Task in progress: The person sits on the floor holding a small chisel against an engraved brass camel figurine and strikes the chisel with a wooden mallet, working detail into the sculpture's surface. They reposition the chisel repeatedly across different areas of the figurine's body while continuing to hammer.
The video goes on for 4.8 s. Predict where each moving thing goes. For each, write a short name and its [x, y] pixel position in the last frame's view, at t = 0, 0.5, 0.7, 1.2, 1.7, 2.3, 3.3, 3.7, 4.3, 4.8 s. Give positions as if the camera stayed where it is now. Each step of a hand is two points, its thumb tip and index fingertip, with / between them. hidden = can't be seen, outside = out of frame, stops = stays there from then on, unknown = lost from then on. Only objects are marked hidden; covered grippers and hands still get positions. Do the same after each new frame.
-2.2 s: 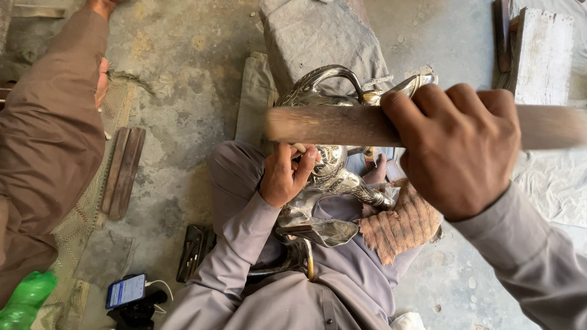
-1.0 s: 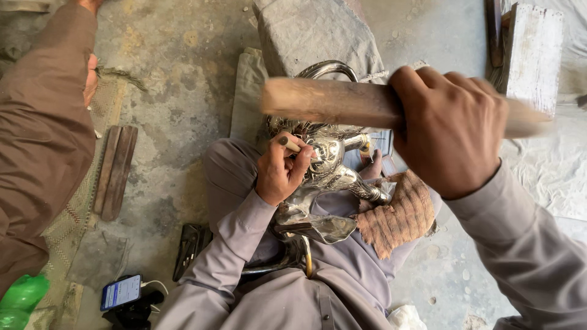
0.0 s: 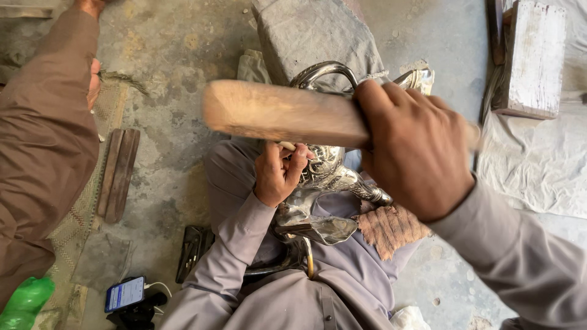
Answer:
wooden mallet stick: [344, 121] [356, 121] [338, 116] [337, 113] [364, 120] [412, 138] [406, 179] [423, 205] [429, 206] [415, 162]
small chisel: [292, 148] [291, 147] [291, 147] [292, 147] [295, 146] [295, 148] [194, 162] [227, 179] [259, 167] [297, 166]
left hand: [303, 149]/[294, 148] [302, 149]/[295, 148] [303, 149]/[296, 149] [303, 150]/[294, 151] [305, 149]/[296, 150] [307, 149]/[300, 148] [197, 155]/[188, 148] [229, 171]/[226, 165] [274, 179]/[262, 159] [306, 178]/[298, 154]
right hand: [364, 124]/[374, 106] [368, 113]/[378, 107] [363, 116]/[368, 101] [360, 111]/[369, 94] [368, 121]/[376, 103] [384, 134]/[390, 118] [390, 201]/[405, 187] [399, 205]/[404, 204] [405, 208]/[411, 203] [415, 188]/[429, 160]

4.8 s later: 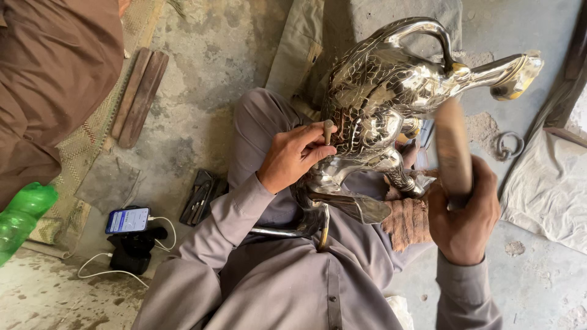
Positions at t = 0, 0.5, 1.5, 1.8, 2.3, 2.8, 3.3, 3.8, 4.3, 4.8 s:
wooden mallet stick: [454, 160] [461, 124] [444, 153] [453, 146] [428, 129] [415, 132] [431, 154] [438, 164] [411, 156] [410, 145]
small chisel: [328, 135] [333, 137] [312, 130] [323, 145] [320, 145] [318, 145] [316, 147] [314, 151] stops
left hand: [335, 150]/[333, 123] [335, 154]/[334, 132] [321, 146]/[314, 133] [326, 161]/[323, 144] [324, 160]/[322, 141] [322, 160]/[320, 142] [320, 161]/[318, 146] [319, 163]/[315, 150] stops
right hand: [444, 187]/[471, 162] [448, 155]/[471, 115] [455, 150]/[444, 120] [458, 137]/[440, 113] [441, 146]/[447, 105] [433, 151]/[433, 119] [426, 149]/[418, 128] [424, 153]/[411, 132] [427, 172]/[422, 129] [412, 171]/[429, 127]

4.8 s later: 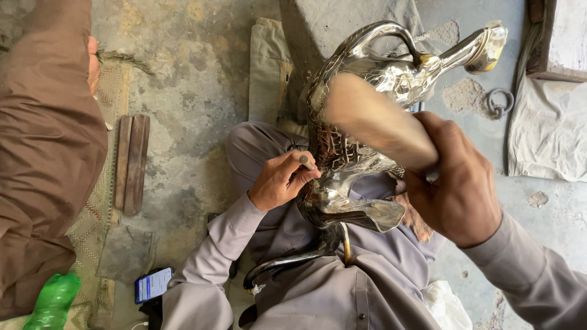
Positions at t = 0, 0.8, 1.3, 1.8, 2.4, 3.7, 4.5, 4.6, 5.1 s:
wooden mallet stick: [404, 138] [412, 173] [446, 168] [407, 126] [372, 142] [407, 126] [399, 132] [411, 132] [428, 115]
small chisel: [309, 165] [289, 148] [276, 137] [319, 147] hidden [343, 131] [210, 199] [197, 205] [139, 235]
left hand: [319, 175]/[311, 162] [319, 177]/[311, 162] [290, 145]/[283, 132] [332, 156]/[325, 138] [330, 148]/[326, 139] [349, 144]/[342, 123] [350, 147]/[342, 135] [351, 148]/[342, 139] [149, 252]/[154, 228]
right hand: [414, 162]/[417, 116] [411, 171]/[407, 139] [451, 174]/[475, 153] [413, 152]/[441, 125] [411, 146]/[418, 128] [419, 145]/[438, 120] [443, 137]/[441, 127] [446, 139]/[441, 121] [407, 140]/[418, 137]

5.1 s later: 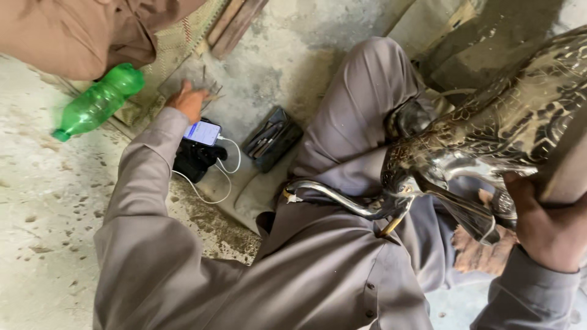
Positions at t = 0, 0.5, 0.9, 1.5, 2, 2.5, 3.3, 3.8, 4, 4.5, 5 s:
wooden mallet stick: [567, 170] [555, 182] [560, 186] [550, 191] [547, 199] [545, 202] outside [561, 194] outside outside [550, 150]
small chisel: [204, 82] hidden hidden hidden hidden [203, 138] [262, 93] [397, 112] [419, 108] [420, 129] [402, 134]
smartphone with white cable: [202, 133] [204, 136] [206, 139] [212, 147] [213, 146] [214, 150] [217, 148] stops
left hand: [203, 103]/[218, 87] [203, 152]/[211, 115] [210, 157]/[206, 115] [223, 161]/[207, 125] [228, 154]/[211, 122] [223, 152]/[206, 125] [270, 99]/[266, 91] [401, 136]/[397, 118] [423, 136]/[424, 108] [427, 151]/[417, 136] [409, 151]/[405, 139]
right hand: [516, 178]/[529, 183] [509, 185]/[520, 183] [511, 188]/[522, 182] [506, 189]/[511, 184] [506, 191]/[497, 188] [505, 186]/[507, 175] [516, 202]/[554, 202] [519, 220]/[586, 212] [534, 217]/outside [585, 206]/outside [586, 152]/outside

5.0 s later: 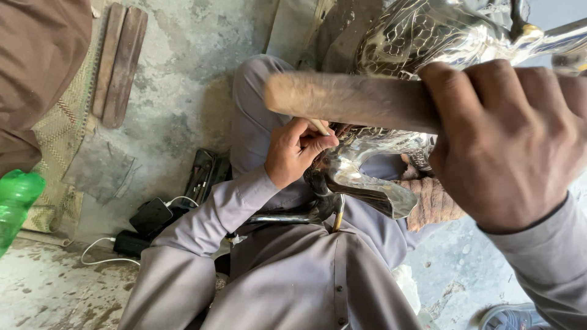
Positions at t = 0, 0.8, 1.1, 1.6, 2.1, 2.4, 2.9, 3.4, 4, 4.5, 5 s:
wooden mallet stick: [427, 105] [423, 106] [454, 155] [444, 157] [465, 125] [441, 117] [457, 127] [453, 134] [439, 110] [461, 104] [431, 136]
small chisel: [321, 127] [324, 122] [322, 120] [317, 115] [332, 126] [334, 122] [325, 125] stops
left hand: [333, 140]/[325, 131] [333, 137]/[326, 127] [338, 140]/[355, 122] [328, 132]/[326, 117] [336, 142]/[333, 123] [336, 143]/[332, 122] [330, 143]/[328, 121] [326, 142]/[324, 122] stops
right hand: [452, 97]/[445, 75] [457, 118]/[454, 81] [475, 172]/[474, 146] [457, 179]/[468, 151] [488, 129]/[492, 96] [469, 131]/[467, 102] [458, 120]/[451, 99] [446, 130]/[438, 104] [448, 139]/[467, 90] [438, 146]/[479, 92] [445, 145]/[436, 111]

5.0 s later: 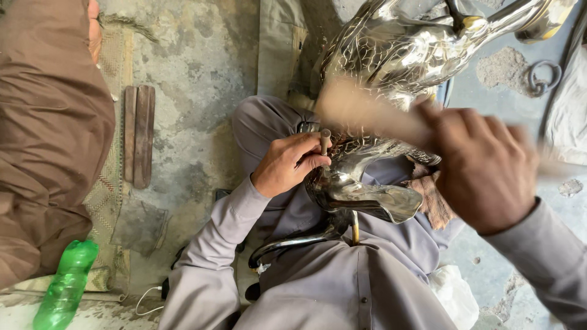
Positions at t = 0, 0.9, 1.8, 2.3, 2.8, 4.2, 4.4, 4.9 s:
wooden mallet stick: [431, 131] [455, 141] [460, 149] [479, 120] [461, 141] [374, 42] [332, 46] [323, 59]
small chisel: [326, 144] [329, 147] [327, 151] [330, 149] [329, 153] [313, 112] stops
left hand: [329, 162]/[325, 143] [333, 162]/[331, 141] [332, 161]/[328, 142] [339, 159]/[329, 146] [337, 160]/[330, 146] [328, 124]/[317, 113] stops
right hand: [449, 136]/[429, 106] [462, 135]/[438, 116] [455, 140]/[433, 120] [485, 116]/[475, 91] [452, 132]/[443, 112] [395, 97]/[400, 35] [344, 83]/outside [330, 101]/[323, 13]

